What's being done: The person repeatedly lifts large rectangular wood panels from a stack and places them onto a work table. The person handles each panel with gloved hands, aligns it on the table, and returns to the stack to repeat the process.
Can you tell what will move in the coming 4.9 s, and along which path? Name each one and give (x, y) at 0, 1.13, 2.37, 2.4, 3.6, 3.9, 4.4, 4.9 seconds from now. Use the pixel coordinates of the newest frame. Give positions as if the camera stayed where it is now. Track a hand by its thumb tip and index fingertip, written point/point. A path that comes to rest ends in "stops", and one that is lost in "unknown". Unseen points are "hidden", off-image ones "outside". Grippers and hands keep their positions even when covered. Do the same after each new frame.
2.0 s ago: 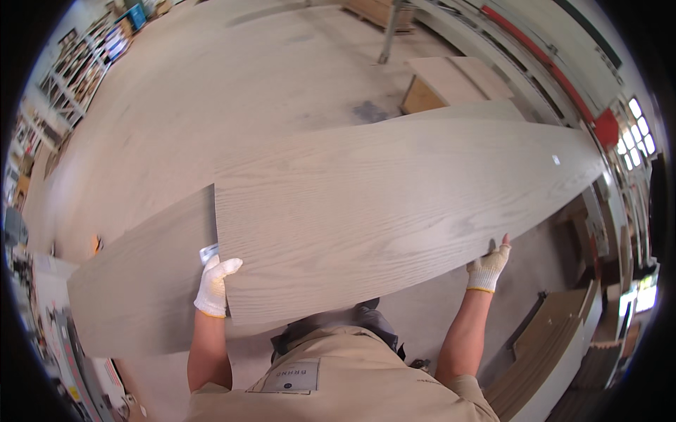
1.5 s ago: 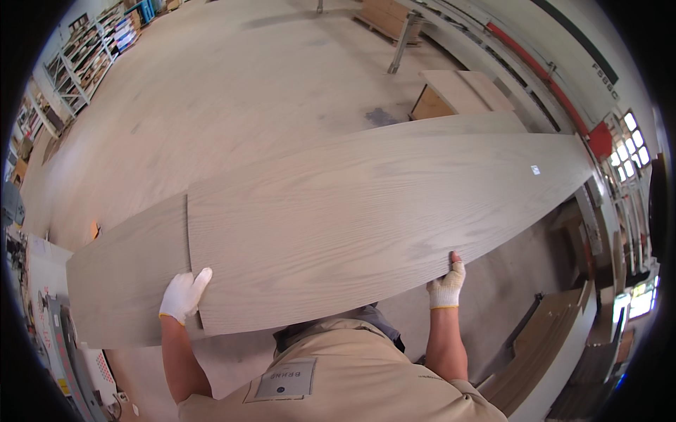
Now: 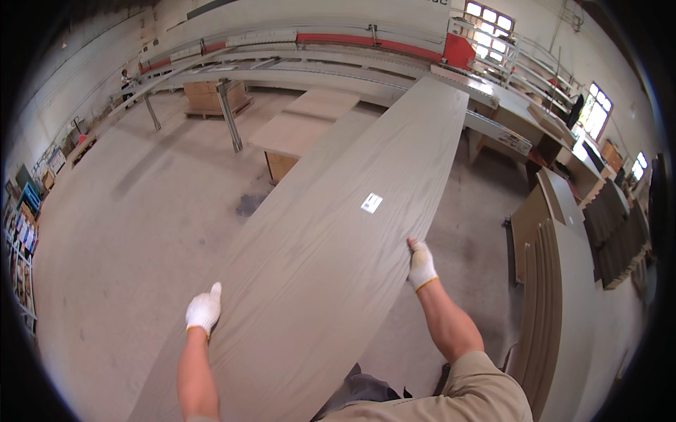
long grey wood-grain panel: (333, 248) (256, 330) (253, 359) stops
left hand: (213, 286)/(209, 305) (118, 408)/(126, 420) (134, 401)/(144, 410) (134, 401)/(144, 411) (132, 398)/(144, 408) stops
right hand: (405, 236)/(400, 234) (281, 415)/(286, 404) (270, 349)/(269, 323) stops

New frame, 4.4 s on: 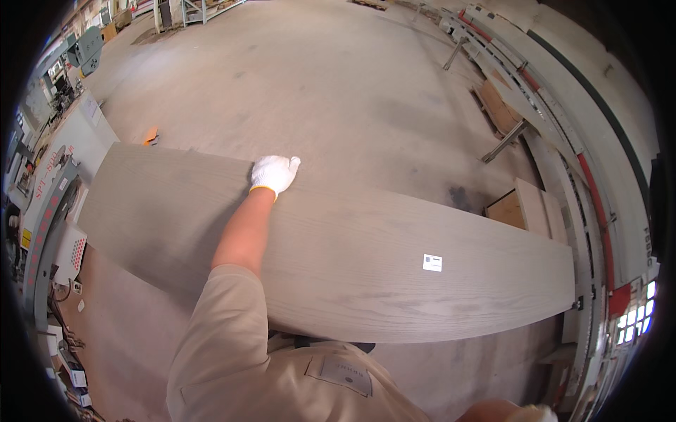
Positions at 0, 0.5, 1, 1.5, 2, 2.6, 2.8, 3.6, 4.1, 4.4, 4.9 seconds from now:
long grey wood-grain panel: (526, 114) (526, 114) (526, 114) (526, 114) (526, 114) (526, 114) (526, 114) (526, 114) (603, 323) (613, 309) (597, 301)
left hand: (298, 158)/(284, 170) (302, 157)/(289, 170) (303, 157)/(290, 169) (303, 157)/(290, 169) (303, 157)/(290, 169) (303, 158)/(290, 170) (302, 157)/(289, 170) (284, 155)/(274, 164) (374, 178)/(379, 166) (526, 337)/(522, 335) (554, 330)/(540, 333)
right hand: (502, 406)/(509, 400) outside outside outside outside outside unknown

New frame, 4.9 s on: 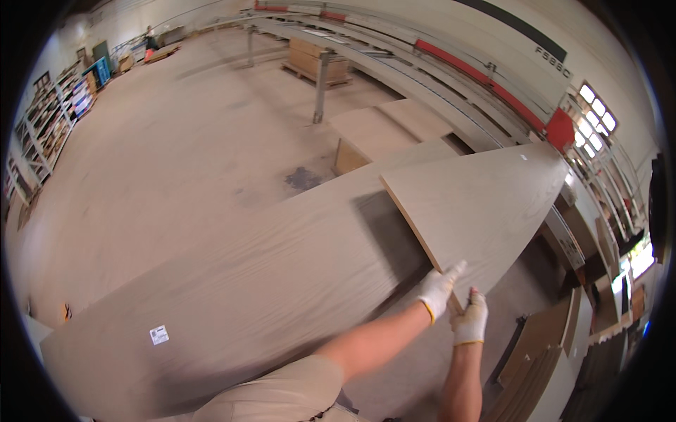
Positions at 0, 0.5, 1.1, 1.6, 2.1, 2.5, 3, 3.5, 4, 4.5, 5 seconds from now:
long grey wood-grain panel: (486, 206) (321, 238) (204, 322) (192, 339) (252, 313) (272, 301) (269, 304) (234, 322) (193, 328) (217, 316) (129, 357)
left hand: (461, 265)/(449, 274) (265, 287)/(273, 280) (126, 360)/(126, 368) (133, 340)/(129, 342) (258, 237)/(246, 231) (260, 227)/(249, 232) (196, 234)/(189, 246) (108, 268)/(107, 279) (65, 293)/(65, 300) (70, 292)/(75, 297) (84, 294)/(88, 304)
right hand: (471, 289)/(470, 291) (444, 260)/(432, 257) (331, 353)/(330, 338) (292, 377)/(292, 362) (445, 315)/(435, 311) (478, 270)/(468, 265) (435, 314)/(431, 307) (331, 364)/(329, 361) (219, 410)/(221, 408) (251, 414)/(258, 409) (329, 350)/(326, 337)

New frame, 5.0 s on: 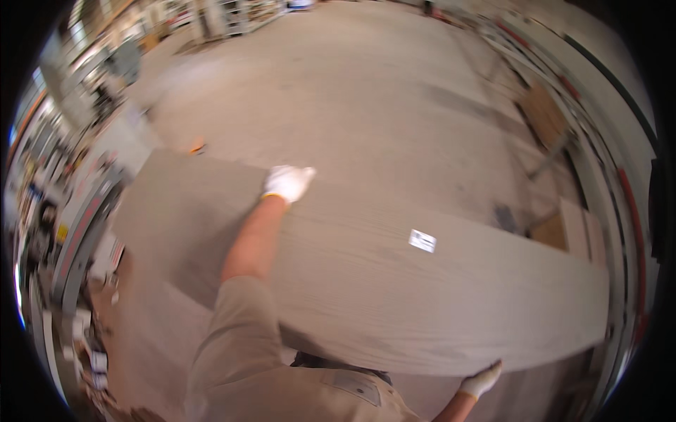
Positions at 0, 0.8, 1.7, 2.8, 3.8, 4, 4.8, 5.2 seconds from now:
long grey wood-grain panel: (354, 276) (296, 246) (468, 281) (411, 272) stops
left hand: (313, 171)/(298, 180) (327, 173)/(319, 181) (327, 169)/(317, 167) (333, 179)/(325, 178) (336, 181)/(327, 179) (335, 181)/(326, 179) (330, 176)/(321, 178) (321, 168)/(319, 167)
right hand: (500, 364)/(495, 354) (501, 319)/(499, 315) (500, 340)/(500, 349) (503, 346)/(504, 353) (502, 348)/(502, 352) (503, 348)/(503, 354) (497, 344)/(496, 342) (498, 343)/(497, 353)

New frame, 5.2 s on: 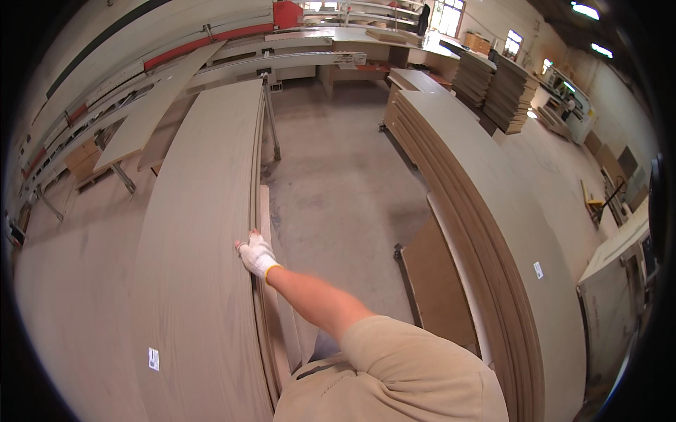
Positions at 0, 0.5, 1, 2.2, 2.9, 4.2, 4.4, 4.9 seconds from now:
long grey wood-grain panel: (158, 103) (158, 103) (158, 103) (278, 73) (258, 81) (176, 231) (189, 227) (211, 213)
left hand: outside (147, 400)/(144, 400) (165, 249)/(168, 245) (279, 123)/(280, 126) (234, 141)/(233, 144) (146, 329)/(142, 341) (160, 278)/(152, 286) (155, 220)/(152, 236)
right hand: (236, 241)/(253, 230) (241, 250)/(246, 240) (272, 217)/(269, 218) (338, 132)/(324, 134) (276, 134)/(275, 134) (267, 277)/(259, 276) (274, 284)/(268, 284) (303, 135)/(297, 145)

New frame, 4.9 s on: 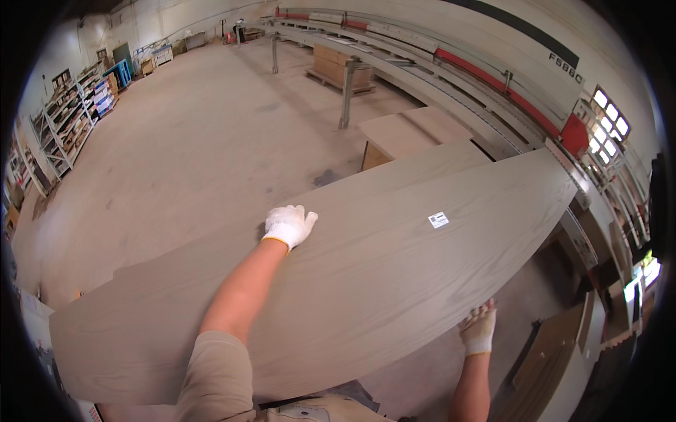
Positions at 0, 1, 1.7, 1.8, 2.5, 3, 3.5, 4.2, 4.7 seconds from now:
long grey wood-grain panel: (354, 272) (359, 278) (230, 319) (222, 319) (219, 321) (247, 310) (281, 274) (248, 308) (132, 354)
left hand: (309, 213)/(293, 215) (228, 226)/(217, 239) (98, 264)/(97, 273) (95, 264)/(95, 273) (111, 275)/(113, 279) (123, 266)/(122, 270) (157, 237)/(153, 238) (207, 238)/(205, 246) (129, 397)/(113, 394)
right hand: (489, 299)/(476, 296) (460, 306)/(461, 306) (294, 377)/(296, 376) (286, 377)/(287, 375) (316, 357)/(330, 349) (313, 351)/(342, 349) (277, 347)/(320, 344) (343, 357)/(373, 351) (255, 306)/(248, 268)

